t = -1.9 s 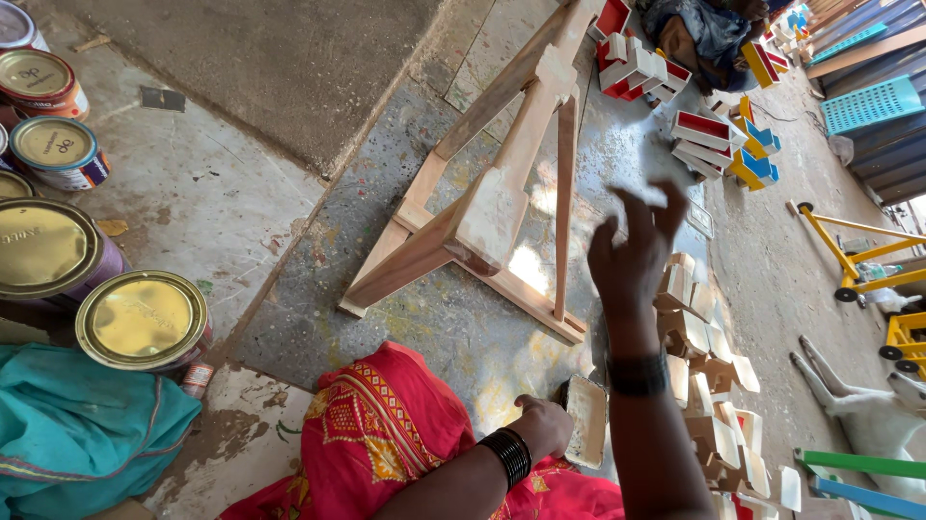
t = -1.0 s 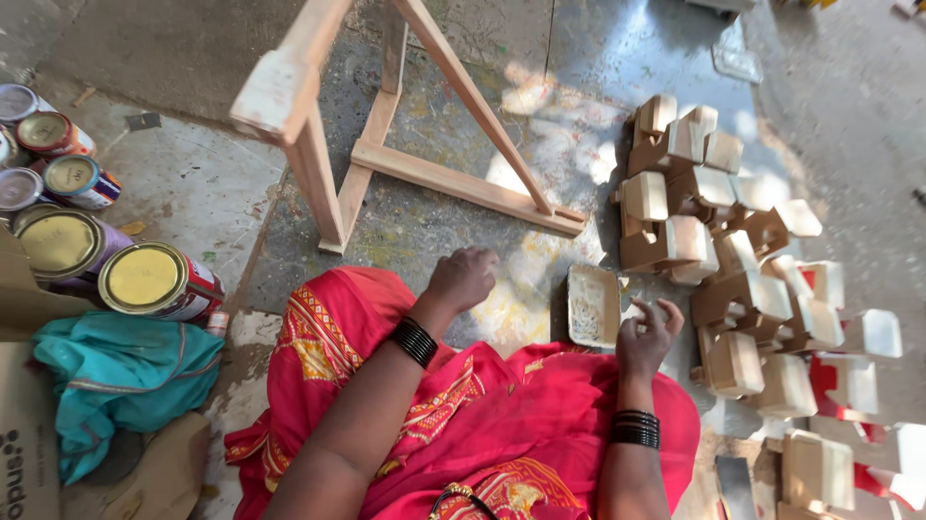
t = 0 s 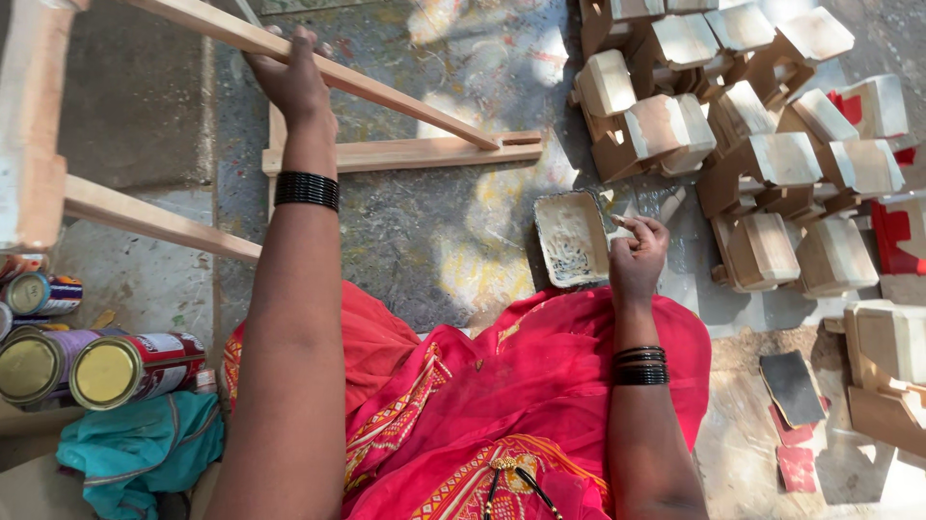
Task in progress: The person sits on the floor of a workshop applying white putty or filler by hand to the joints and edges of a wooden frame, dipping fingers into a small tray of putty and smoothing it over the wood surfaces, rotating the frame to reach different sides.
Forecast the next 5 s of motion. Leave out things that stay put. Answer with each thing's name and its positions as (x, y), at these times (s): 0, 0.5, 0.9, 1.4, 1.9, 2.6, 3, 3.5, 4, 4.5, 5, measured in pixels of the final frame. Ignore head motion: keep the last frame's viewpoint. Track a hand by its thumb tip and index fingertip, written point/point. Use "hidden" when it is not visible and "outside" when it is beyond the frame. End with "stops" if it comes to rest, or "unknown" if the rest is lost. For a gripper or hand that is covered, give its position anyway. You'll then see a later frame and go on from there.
wooden frame: (246, 94) (199, 117) (201, 122) (226, 135) (286, 132) (283, 97) (285, 97) (353, 107) (352, 128) (355, 137) (360, 109)
left hand: (297, 20)/(256, 9) (344, 112)/(341, 128) (181, 194)/(137, 152) (271, 217)/(243, 185) (349, 203)/(327, 179) (314, 134)/(259, 112) (157, 145)/(119, 150) (259, 194)/(233, 184) (269, 201)/(233, 192) (271, 205)/(248, 193) (253, 179)/(238, 184)
right hand: (621, 240)/(618, 220) (616, 236)/(612, 217) (615, 229)/(610, 213) (613, 227)/(607, 209) (616, 235)/(609, 216) (614, 235)/(606, 220) (617, 237)/(612, 222) (609, 241)/(601, 223) (595, 264)/(580, 240) (583, 269)/(564, 256) (603, 229)/(599, 220)

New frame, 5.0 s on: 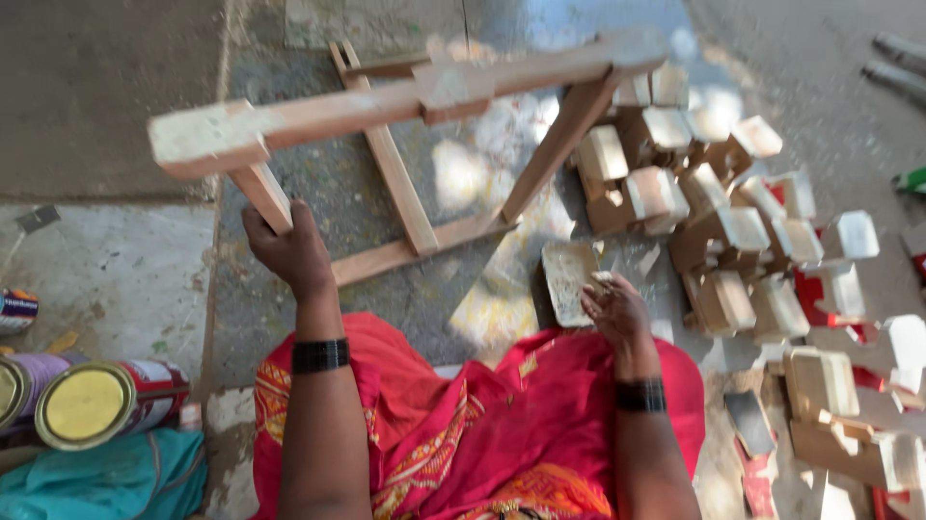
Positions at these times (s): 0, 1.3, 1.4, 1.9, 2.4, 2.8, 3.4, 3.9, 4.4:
left hand: (297, 203)/(279, 207) (300, 194)/(291, 203) (300, 193)/(290, 202) (300, 193)/(291, 202) (300, 191)/(292, 204) stops
right hand: (604, 279)/(601, 271) (508, 67)/(456, 57) (505, 64)/(459, 60) (513, 78)/(449, 55) (526, 86)/(460, 40) (534, 82)/(489, 38) (514, 90)/(435, 52) (467, 155)/(434, 106) (489, 115)/(428, 106)

